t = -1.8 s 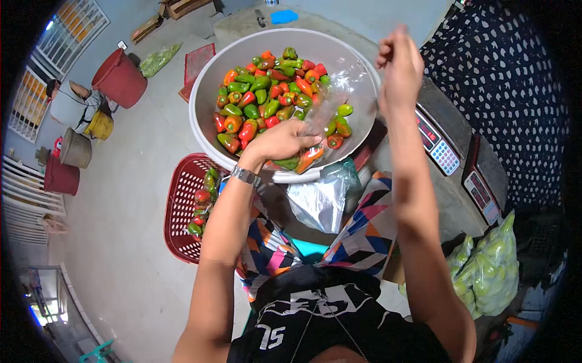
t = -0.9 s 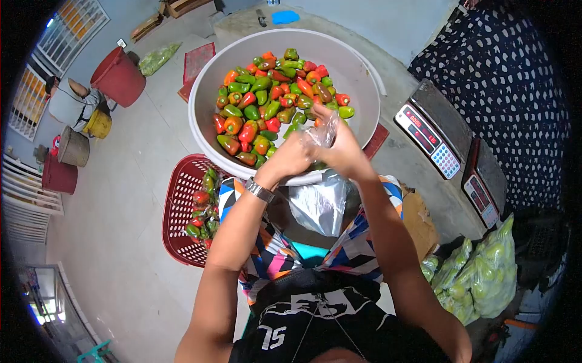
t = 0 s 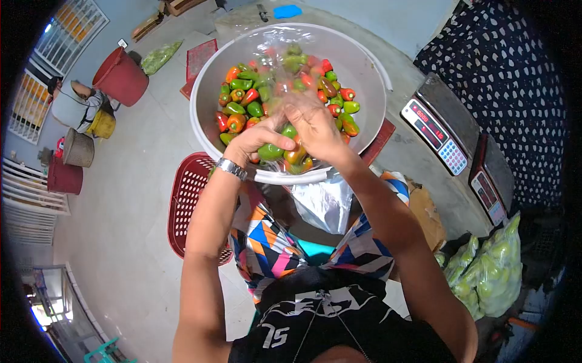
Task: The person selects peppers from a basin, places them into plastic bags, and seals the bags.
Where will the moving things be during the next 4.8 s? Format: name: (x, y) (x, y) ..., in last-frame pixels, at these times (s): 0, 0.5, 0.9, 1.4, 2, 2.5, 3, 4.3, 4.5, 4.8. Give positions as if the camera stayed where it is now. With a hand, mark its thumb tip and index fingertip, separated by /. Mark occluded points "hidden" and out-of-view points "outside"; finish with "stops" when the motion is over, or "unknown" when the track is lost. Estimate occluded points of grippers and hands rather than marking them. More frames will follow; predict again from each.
clear plastic bag of peppers: (286, 148) (297, 165) (314, 171) (282, 201) (284, 194) (375, 90) (384, 99) (324, 142) (334, 114) (326, 147)
left hand: (294, 145)/(303, 110) (322, 162)/(331, 150) (317, 129)/(319, 145) (304, 172)/(292, 179) (269, 159)/(267, 155) (352, 56)/(358, 50) (362, 78)/(363, 79) (315, 131)/(311, 129) (318, 110)/(313, 107) (322, 119)/(322, 115)
right hand: (289, 111)/(280, 113) (329, 49)/(315, 78) (402, 40)/(382, 58) (335, 159)/(343, 153) (333, 74)/(329, 103) (449, 89)/(433, 113) (354, 142)/(347, 161) (334, 133)/(333, 129) (328, 125)/(326, 119) (339, 124)/(336, 121)

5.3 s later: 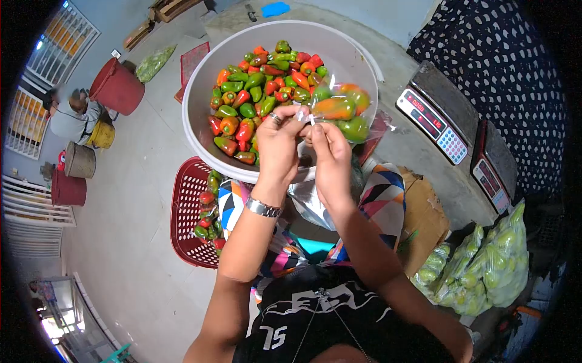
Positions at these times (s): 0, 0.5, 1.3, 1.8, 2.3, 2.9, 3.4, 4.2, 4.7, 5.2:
clear plastic bag of peppers: (344, 113) (335, 226) (315, 151) (311, 146) (307, 145) (314, 101) (310, 148) (314, 138) (304, 117) (303, 136)
left hand: (304, 113)/(307, 111) (322, 161)/(329, 164) (310, 125)/(309, 116) (304, 116)/(307, 115) (295, 117)/(298, 118) (304, 117)/(304, 111) (304, 116)/(308, 123) (309, 118)/(312, 134) (307, 123)/(297, 106) (317, 132)/(311, 106)
right hand: (317, 126)/(307, 131) (336, 162)/(328, 158) (322, 129)/(318, 125) (319, 120)/(320, 118) (328, 105)/(327, 95) (314, 121)/(316, 112) (316, 129)/(316, 119) (323, 140)/(319, 129) (313, 111)/(313, 103) (323, 108)/(326, 101)

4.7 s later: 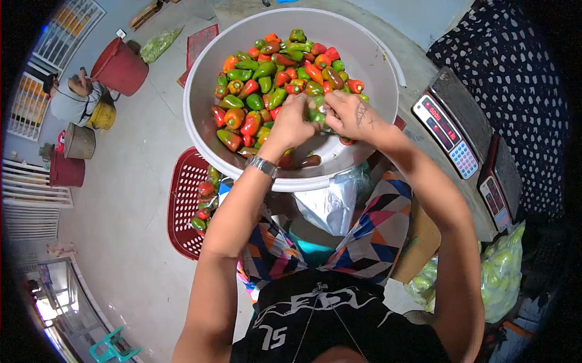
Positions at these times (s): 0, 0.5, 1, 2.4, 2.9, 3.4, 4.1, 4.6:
clear plastic bag of peppers: (318, 118) (317, 144) (316, 170) (319, 177) (183, 218) (200, 242) stops
empty clear plastic bag: hidden hidden hidden hidden hidden (319, 204) (459, 204) (394, 209)
left hand: (320, 124)/(311, 104) (334, 141)/(328, 110) (331, 164)/(329, 143) (328, 164)/(313, 144) (178, 207)/(174, 202) (211, 203)/(198, 192) (332, 200)/(335, 185) (382, 199)/(381, 182)
right hand: (329, 113)/(329, 104) (344, 115)/(347, 108) (343, 146)/(339, 136) (340, 142)/(348, 138) (360, 200)/(363, 197) (312, 196)/(319, 196) (477, 194)/(472, 188) (409, 180)/(390, 179)

